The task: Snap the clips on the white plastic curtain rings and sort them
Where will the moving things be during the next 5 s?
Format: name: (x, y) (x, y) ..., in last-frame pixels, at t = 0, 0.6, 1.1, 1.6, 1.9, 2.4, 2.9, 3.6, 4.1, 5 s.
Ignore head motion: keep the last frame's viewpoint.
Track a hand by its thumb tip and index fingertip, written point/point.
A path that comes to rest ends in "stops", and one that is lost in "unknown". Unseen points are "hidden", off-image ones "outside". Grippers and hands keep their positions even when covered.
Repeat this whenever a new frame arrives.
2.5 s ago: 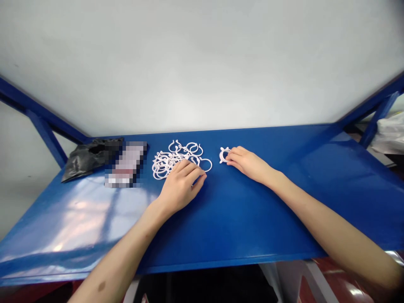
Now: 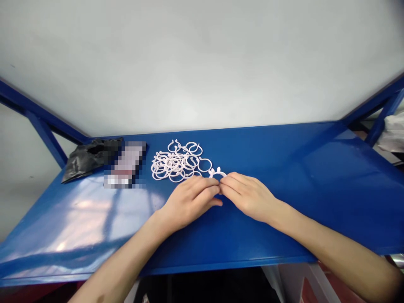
white plastic curtain ring: (219, 178) (216, 178) (213, 169) hidden hidden hidden hidden hidden hidden hidden
white plastic curtain ring: (214, 177) (211, 178) (206, 167) hidden hidden hidden hidden hidden hidden hidden
left hand: (219, 197)/(219, 190) (213, 189)/(211, 197) (207, 181)/(209, 185) (182, 159)/(186, 156) (180, 155)/(177, 147) (190, 165)/(184, 150) (183, 158)/(175, 146) (182, 157)/(179, 152) (176, 156)/(178, 148) (197, 171)/(197, 156)
right hand: (222, 189)/(221, 191) (220, 190)/(219, 193) (220, 186)/(211, 180) (222, 178)/(217, 169) (221, 180)/(215, 170) (197, 176)/(198, 149) (188, 171)/(192, 156) (187, 172)/(190, 153) (188, 169)/(191, 153) (222, 166)/(222, 166)

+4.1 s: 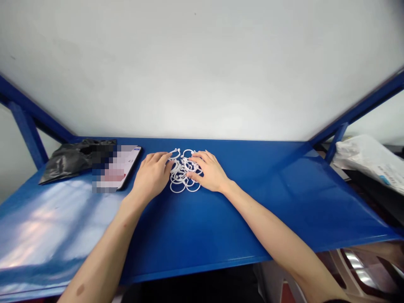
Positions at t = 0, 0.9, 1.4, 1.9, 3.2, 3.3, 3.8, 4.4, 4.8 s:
white plastic curtain ring: hidden (213, 168) (212, 169) (209, 171) (207, 180) (205, 181) (215, 170) (212, 170) (211, 173)
left hand: (173, 162)/(174, 155) (193, 177)/(193, 164) (197, 182)/(200, 175) (199, 184)/(200, 178) (197, 176)/(197, 177) (200, 179)/(199, 180) (187, 174)/(190, 170) (186, 186)/(189, 170) (190, 179)/(193, 171)
right hand: (185, 175)/(188, 160) (215, 174)/(215, 174) (213, 175)/(213, 174) (211, 179)/(209, 176) (206, 187)/(203, 174) (209, 181)/(206, 175) (219, 165)/(218, 167) (215, 166)/(214, 167) (212, 173)/(212, 173)

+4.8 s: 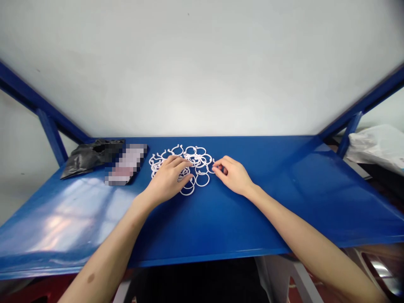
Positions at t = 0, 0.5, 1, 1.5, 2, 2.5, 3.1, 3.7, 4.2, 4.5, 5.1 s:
white plastic curtain ring: (212, 167) (211, 165) (211, 165) (211, 165) (211, 165) (211, 165) (211, 165) (216, 165) (200, 174) (201, 177) (219, 167)
white plastic curtain ring: (202, 178) (203, 174) (198, 169) (197, 170) (195, 171) (196, 178) (239, 160) (232, 160) stops
left hand: (192, 174)/(195, 166) (197, 174)/(200, 169) (202, 176)/(200, 163) (197, 170)/(199, 165) (201, 173)/(203, 172) (199, 178)/(205, 181) (195, 170)/(199, 169) (199, 174)/(201, 172) (200, 173)/(202, 173) (200, 175)/(202, 176) (201, 175)/(201, 172)
right hand: (214, 168)/(214, 168) (207, 182)/(207, 181) (208, 177)/(205, 176) (208, 178)/(204, 167) (208, 172)/(206, 172) (207, 180)/(204, 184) (243, 155)/(241, 155) (222, 164)/(223, 166) (209, 176)/(206, 172) (208, 178)/(204, 178) (221, 162)/(218, 162)

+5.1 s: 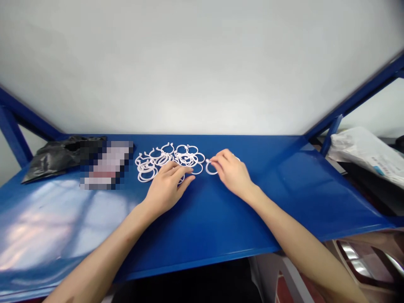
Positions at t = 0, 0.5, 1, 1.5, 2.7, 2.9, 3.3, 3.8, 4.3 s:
white plastic curtain ring: (212, 167) (223, 164) (234, 161) stops
white plastic curtain ring: (199, 158) (199, 158) (203, 165) (203, 166) (197, 172) (196, 174) (195, 178) (196, 181) (223, 162)
right hand: (214, 161)/(211, 161) (212, 166)/(208, 156) (205, 174)/(202, 170) (204, 174)/(202, 171) (198, 182)/(196, 179) (201, 179)/(197, 167) (201, 178)/(194, 175) (202, 181)/(195, 179) (223, 156)/(219, 156)

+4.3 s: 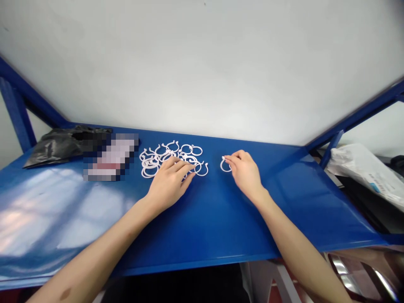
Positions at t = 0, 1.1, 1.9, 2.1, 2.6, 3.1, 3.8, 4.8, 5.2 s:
white plastic curtain ring: (226, 165) (234, 169) stops
white plastic curtain ring: (201, 169) (203, 172) (209, 176) (213, 174) (199, 176) (198, 183) (230, 164) stops
white plastic curtain ring: hidden hidden hidden hidden hidden (192, 171) (199, 172) (203, 181) (203, 185)
left hand: (194, 173)/(198, 168) (195, 175)/(196, 169) (195, 179)/(195, 182) (193, 177)/(193, 179) (196, 172)/(197, 174) (195, 178)/(200, 183) (192, 178)/(196, 179) (196, 176)/(195, 180) (194, 180)/(194, 184)
right hand: (227, 159)/(222, 159) (208, 171)/(205, 166) (211, 170)/(209, 170) (214, 167)/(212, 168) (204, 178)/(203, 174) (204, 185)/(200, 188) (227, 160)/(225, 155) (204, 178)/(200, 179) (202, 185)/(195, 185)

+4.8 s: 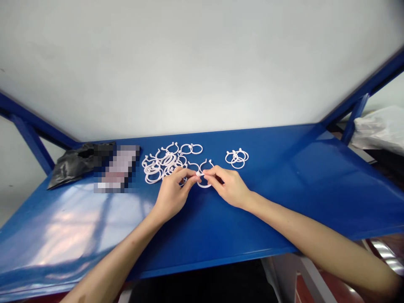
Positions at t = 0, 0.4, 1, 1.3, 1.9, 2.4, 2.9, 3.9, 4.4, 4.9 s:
white plastic curtain ring: (204, 180) (204, 184) (228, 162) stops
white plastic curtain ring: (206, 167) (206, 167) (206, 167) (209, 170) (201, 180) (201, 182) (227, 156) (221, 157) stops
white plastic curtain ring: hidden hidden hidden hidden hidden hidden hidden (202, 186) (203, 177) (209, 174)
left hand: (198, 175)/(199, 179) (197, 179)/(198, 184) (201, 179)/(204, 180) (201, 179)/(205, 178) (198, 178)/(201, 178) (200, 180)/(205, 174) (183, 172)/(191, 167) (197, 179)/(201, 179) (197, 182)/(201, 171) (197, 177)/(197, 171)
right hand: (206, 176)/(203, 178) (205, 184)/(198, 184) (223, 156)/(225, 159) (207, 170)/(207, 167) (205, 179)/(202, 178) (205, 182)/(201, 183) (229, 152)/(227, 148) (203, 183)/(203, 178) (207, 176)/(202, 175) (211, 169)/(207, 169)

